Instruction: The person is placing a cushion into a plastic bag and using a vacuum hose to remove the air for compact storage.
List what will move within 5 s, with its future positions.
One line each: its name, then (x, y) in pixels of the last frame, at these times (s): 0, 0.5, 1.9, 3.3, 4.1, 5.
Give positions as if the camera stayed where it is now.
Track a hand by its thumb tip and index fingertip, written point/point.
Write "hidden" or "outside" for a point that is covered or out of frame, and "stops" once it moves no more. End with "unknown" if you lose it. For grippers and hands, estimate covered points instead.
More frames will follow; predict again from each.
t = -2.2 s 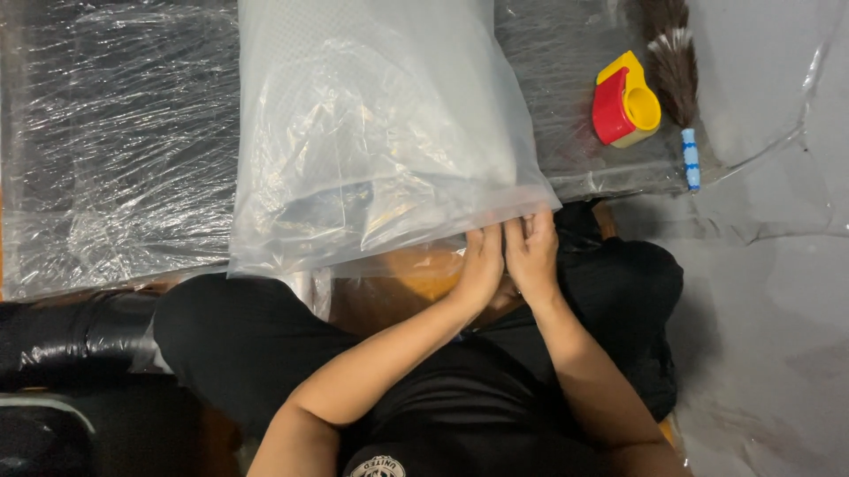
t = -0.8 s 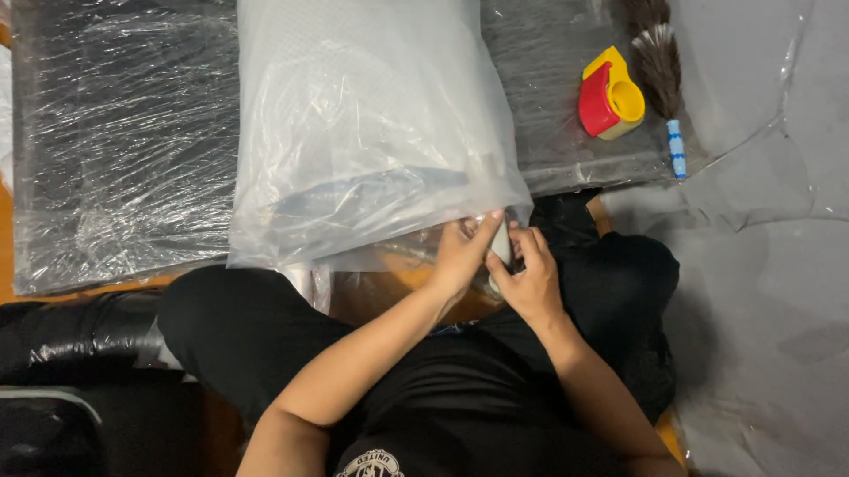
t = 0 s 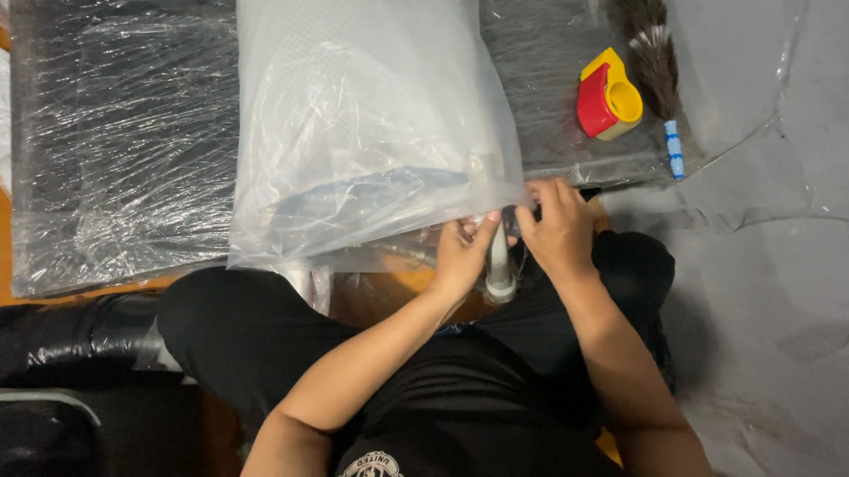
translucent plastic bag with white cushion: (374, 133) (371, 133) (361, 137) (385, 147) (383, 153) (398, 140)
vacuum hose with grey nozzle: (499, 254) (494, 257) (496, 263) (504, 249) (503, 250) (476, 262)
left hand: (500, 208)/(488, 215) (488, 225)/(485, 233) (500, 235)/(490, 230) (334, 209)/(268, 208) (336, 238)/(358, 258) (451, 228)/(445, 246)
right hand: (528, 203)/(532, 190) (519, 237)/(504, 231) (470, 213)/(464, 193) (482, 206)/(485, 193) (478, 204)/(482, 192) (449, 215)/(448, 208)

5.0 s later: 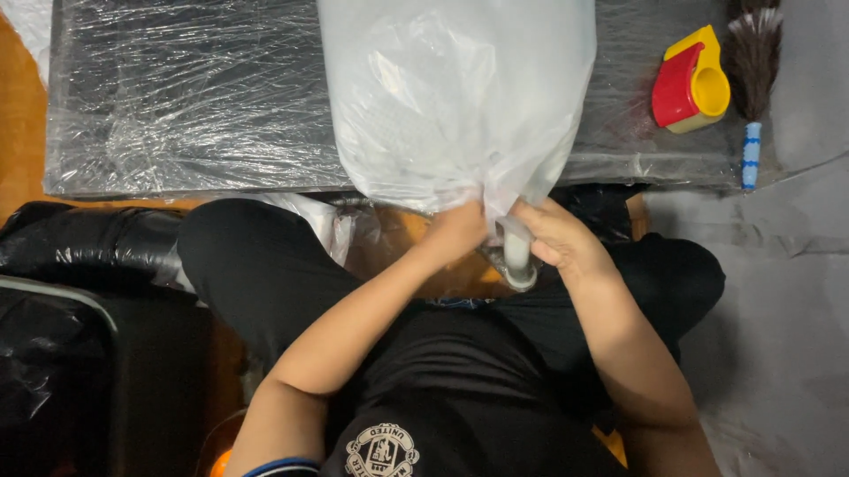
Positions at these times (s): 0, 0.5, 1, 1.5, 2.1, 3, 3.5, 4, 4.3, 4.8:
translucent plastic bag with white cushion: (458, 106) (455, 122) (447, 115) (445, 137) (452, 135) (452, 122) (452, 122) (450, 123) (448, 125) (451, 138)
vacuum hose with grey nozzle: (516, 248) (522, 247) (518, 252) (525, 247) (527, 249) (518, 254) (517, 255) (509, 261) stops
left hand: (498, 209)/(485, 226) (464, 251)/(438, 260) (477, 198)/(442, 210) (361, 248)/(356, 223) (421, 222)/(405, 235) (454, 197)/(447, 195) (490, 229)/(459, 202) (465, 235)/(464, 233) (473, 229)/(450, 245) (427, 263)/(412, 260)
right hand: (497, 195)/(495, 188) (505, 204)/(524, 177) (497, 212)/(519, 183) (508, 208)/(523, 176) (510, 207)/(526, 177) (498, 205)/(514, 180) (492, 217)/(514, 180) (500, 235)/(503, 199) (466, 227)/(482, 202) (448, 206)/(502, 187)

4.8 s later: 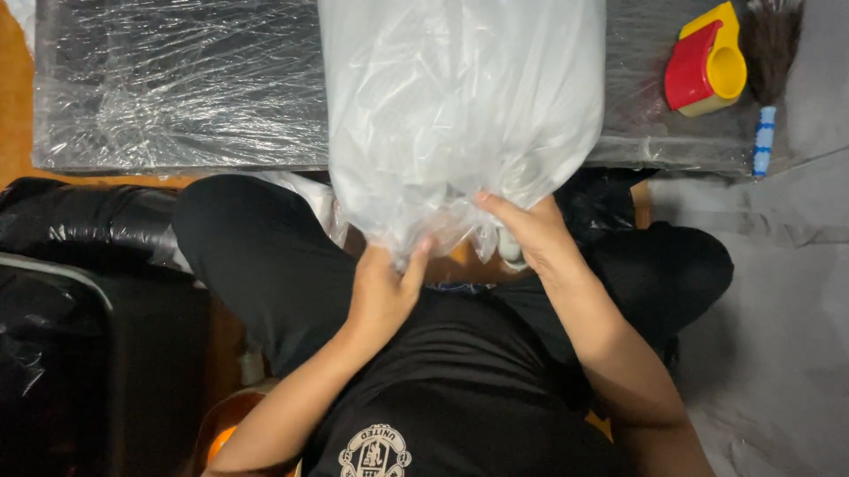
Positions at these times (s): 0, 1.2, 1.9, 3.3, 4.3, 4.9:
translucent plastic bag with white cushion: (460, 117) (455, 115) (456, 109) (463, 113) (456, 145) (460, 150)
vacuum hose with grey nozzle: (511, 246) (504, 261) (494, 264) (485, 252) hidden hidden
left hand: (432, 247)/(415, 244) (461, 202)/(448, 211) (494, 217)/(483, 226) (466, 254)/(445, 246) (505, 325)/(516, 282) (505, 240)/(522, 208)
right hand: (456, 188)/(509, 170) (483, 232)/(498, 188) (493, 227)/(491, 196) (445, 213)/(473, 186) (514, 277)/(526, 209) (537, 282)/(546, 231)

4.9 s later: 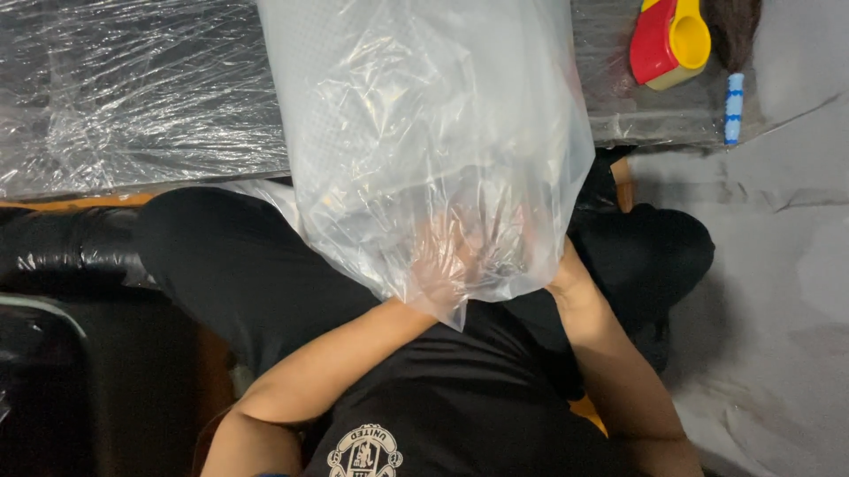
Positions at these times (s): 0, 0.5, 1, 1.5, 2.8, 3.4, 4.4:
translucent plastic bag with white cushion: (430, 148) (428, 150) (425, 153) (428, 149) (422, 126) (430, 90) (432, 96)
vacuum hose with grey nozzle: hidden hidden hidden hidden hidden (484, 227) (475, 244)
left hand: (481, 237)/(495, 204) (452, 232)/(461, 210) (477, 305)/(477, 264) (496, 315)/(503, 260) (373, 189)/(309, 168) (397, 167)/(394, 171) (442, 167)/(427, 175)
right hand: (518, 275)/(524, 223) (545, 294)/(551, 241) (520, 306)/(525, 256) (496, 258)/(501, 210) (465, 199)/(500, 172) (458, 148)/(478, 143) (452, 186)/(461, 174)

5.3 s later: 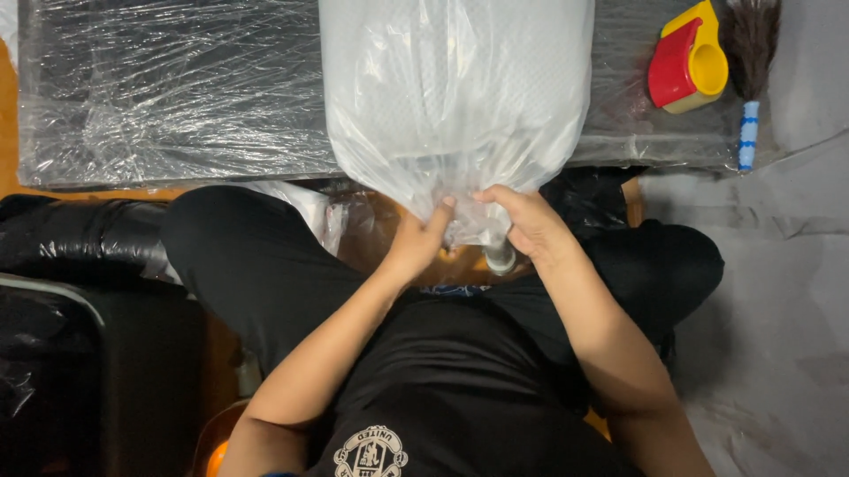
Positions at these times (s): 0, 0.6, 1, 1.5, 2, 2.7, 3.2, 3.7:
translucent plastic bag with white cushion: (456, 106) (449, 97) (450, 101) (446, 84) (450, 76) (478, 80) (438, 98) (479, 109)
vacuum hose with grey nozzle: (499, 249) (492, 246) (492, 249) (482, 254) (491, 251) (486, 255) (491, 239) (521, 204)
left hand: (452, 203)/(451, 205) (461, 213)/(453, 215) (467, 236)/(448, 228) (409, 187)/(406, 207) (424, 152)/(417, 170) (425, 168)/(420, 176) (182, 331)/(179, 311) (226, 471)/outside
right hand: (476, 197)/(488, 174) (433, 210)/(470, 184) (433, 201)/(473, 180) (445, 198)/(457, 186) (441, 214)/(456, 188) (450, 199)/(457, 203) (486, 200)/(473, 187) (506, 138)/(517, 145)

